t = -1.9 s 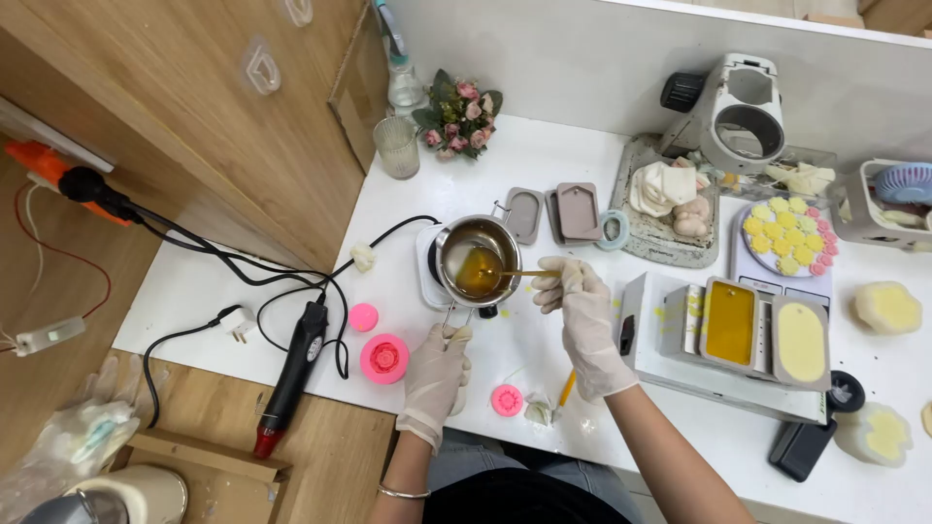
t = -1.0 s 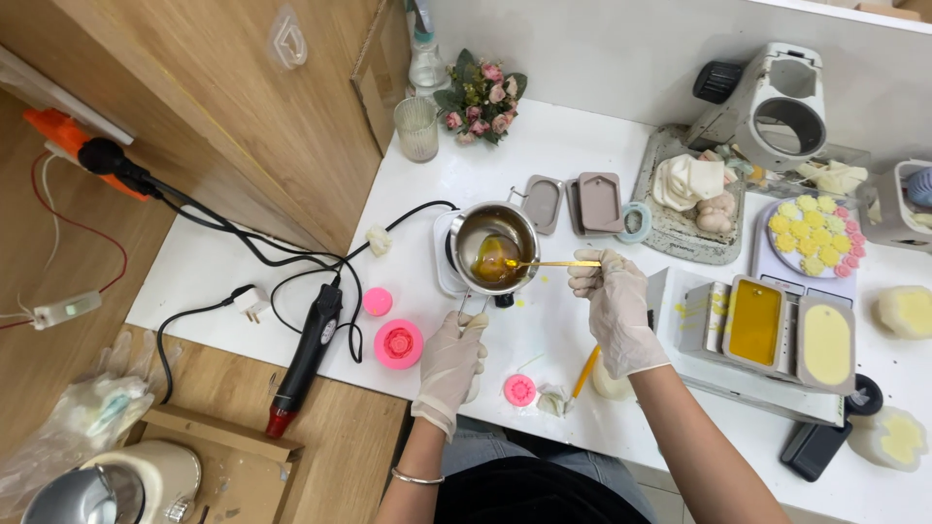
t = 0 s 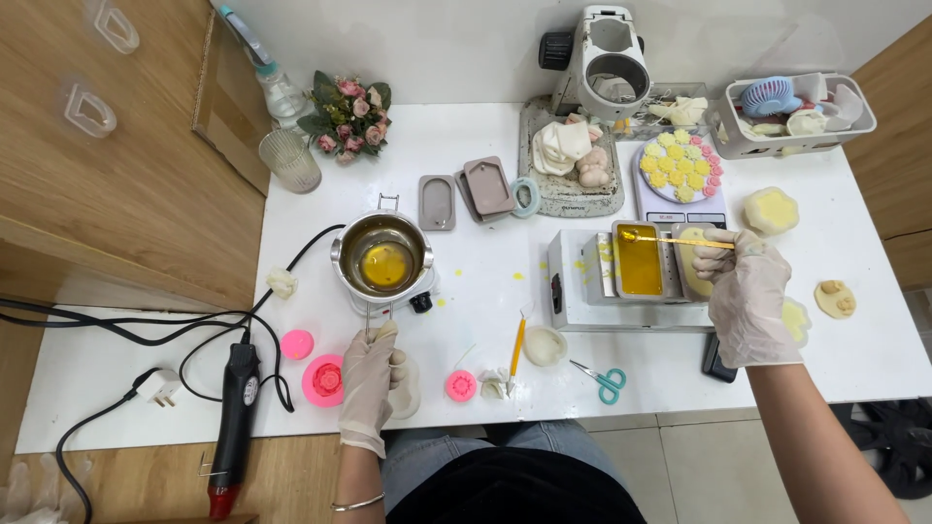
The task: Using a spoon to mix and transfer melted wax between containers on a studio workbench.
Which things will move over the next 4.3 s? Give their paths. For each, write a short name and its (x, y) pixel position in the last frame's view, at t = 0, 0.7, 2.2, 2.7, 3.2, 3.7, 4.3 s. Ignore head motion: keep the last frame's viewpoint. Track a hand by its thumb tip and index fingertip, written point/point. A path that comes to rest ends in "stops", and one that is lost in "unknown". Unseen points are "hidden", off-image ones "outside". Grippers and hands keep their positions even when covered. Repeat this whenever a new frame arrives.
long gold spoon: (677, 240) (675, 240) (432, 261) (450, 253) (594, 229) (686, 261) (680, 273)
right hand: (744, 233)/(715, 235) (740, 232)/(708, 240) (465, 242)/(452, 250) (496, 232)/(474, 241) (657, 228)/(630, 230) (755, 262)/(726, 260) (749, 258)/(718, 264)

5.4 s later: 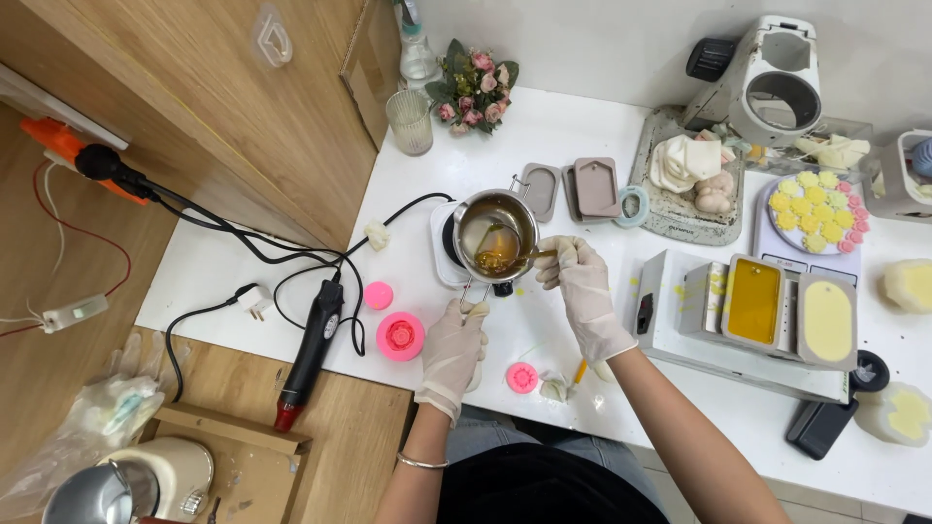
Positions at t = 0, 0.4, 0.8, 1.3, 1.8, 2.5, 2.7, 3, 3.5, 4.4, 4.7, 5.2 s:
long gold spoon: (530, 256) (538, 256) (551, 255) (708, 273) (810, 332) (826, 344) (824, 351) (835, 353) (574, 259) (570, 246) (663, 261) (819, 330)
right hand: (563, 242)/(544, 250) (574, 241)/(558, 248) (608, 241)/(586, 247) (784, 276)/(750, 275) (899, 345)/(863, 338) (923, 353)/(879, 350) (890, 364)/(863, 358) (900, 378)/(879, 369) (630, 251)/(605, 250) (632, 233)/(604, 239) (742, 259)/(706, 261) (906, 349)/(870, 337)

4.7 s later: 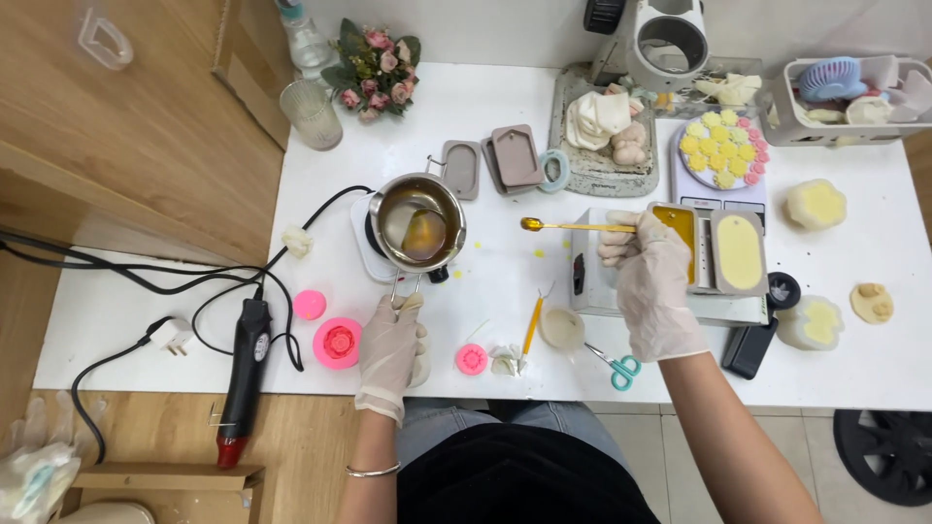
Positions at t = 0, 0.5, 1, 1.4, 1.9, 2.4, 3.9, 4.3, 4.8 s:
long gold spoon: (578, 226) (726, 268) (725, 279) (715, 275) (743, 273) (748, 268) (466, 229) (478, 221) (641, 220)
right hand: (648, 212)/(617, 219) (800, 273)/(770, 267) (810, 275)/(768, 277) (803, 257)/(764, 268) (831, 246)/(793, 260) (824, 237)/(791, 253) (500, 205)/(484, 215) (530, 200)/(510, 209) (705, 208)/(682, 213)

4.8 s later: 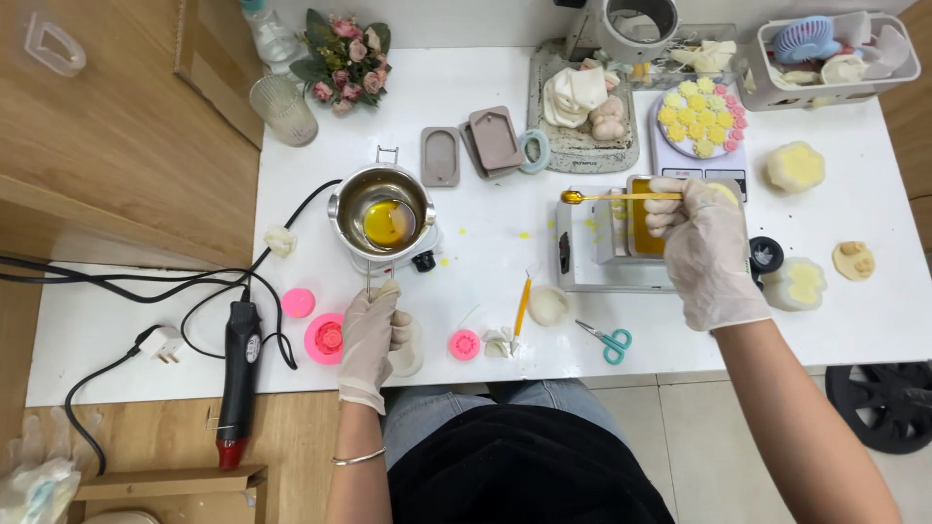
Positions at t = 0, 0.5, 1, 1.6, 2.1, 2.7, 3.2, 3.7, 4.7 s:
long gold spoon: (622, 196) (727, 233) (732, 231) (730, 202) (499, 217) (435, 218) (452, 214) (595, 191) (717, 213)
right hand: (685, 179)/(662, 186) (802, 231)/(774, 234) (814, 210)/(781, 222) (801, 180)/(772, 192) (553, 201)/(534, 206) (463, 195)/(450, 206) (501, 192)/(483, 201) (660, 181)/(635, 187) (785, 205)/(756, 210)

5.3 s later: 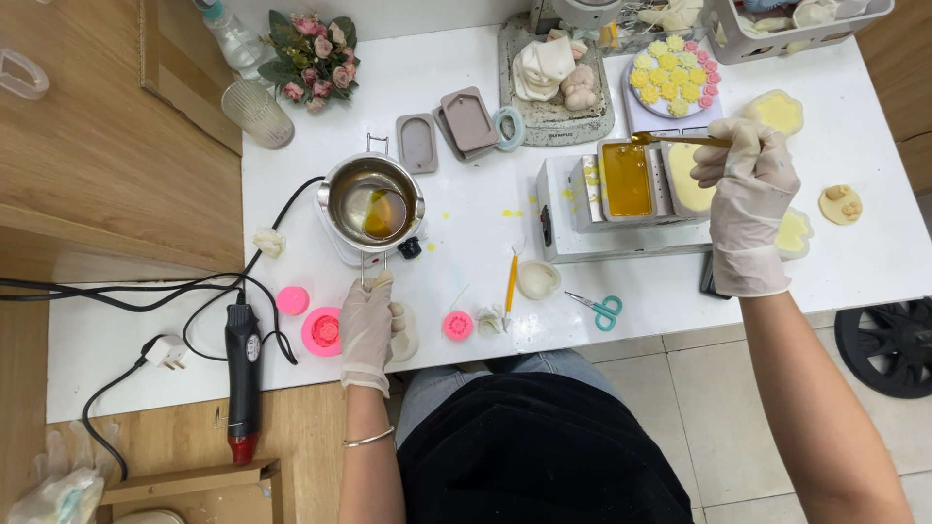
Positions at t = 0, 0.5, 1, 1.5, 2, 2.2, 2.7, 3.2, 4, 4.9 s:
long gold spoon: (681, 140) (427, 200) (433, 205) (507, 165) (687, 159) (687, 161) (680, 150) (685, 146) (428, 195) (434, 181)
right hand: (744, 126)/(718, 134) (467, 171)/(451, 183) (468, 178)/(455, 190) (565, 141)/(543, 152) (756, 152)/(734, 152) (756, 148)/(732, 153) (757, 130)/(721, 141) (769, 113)/(735, 131) (473, 152)/(458, 170) (479, 146)/(462, 161)

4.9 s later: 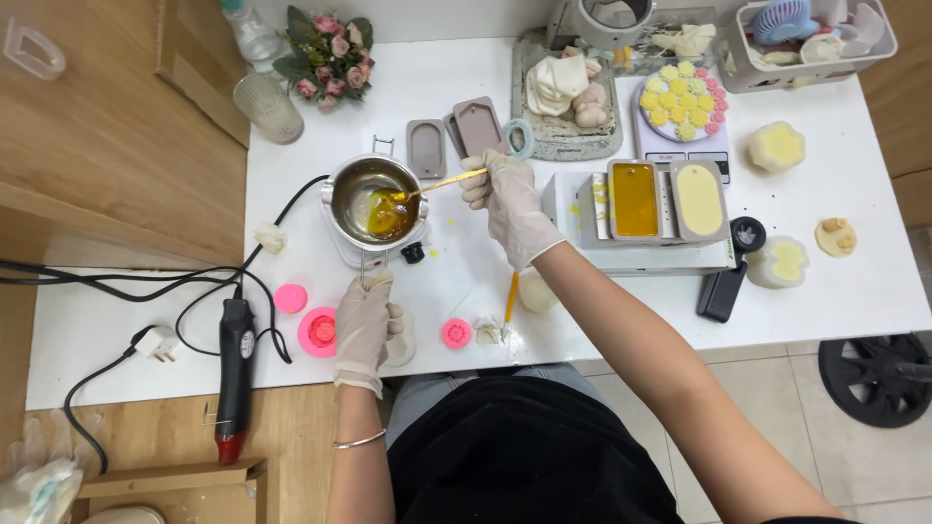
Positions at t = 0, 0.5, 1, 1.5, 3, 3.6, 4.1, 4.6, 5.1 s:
long gold spoon: (441, 183) (624, 158) (696, 171) (696, 170) (422, 207) (445, 196) (620, 174) (708, 203) (711, 211)
left hand: (387, 272)/(386, 288) (387, 275)/(387, 286) (386, 274)/(387, 285) (386, 272)/(388, 288) (392, 275)/(388, 285) (387, 272)/(390, 278) (348, 279)/(373, 273) (353, 293)/(378, 279) (360, 293)/(380, 280)
right hand: (489, 151)/(470, 166) (691, 135)/(667, 149) (766, 151)/(746, 166) (769, 152)/(745, 165) (451, 178)/(443, 190) (489, 168)/(473, 181) (688, 156)/(658, 168) (774, 193)/(749, 195) (785, 192)/(755, 203)

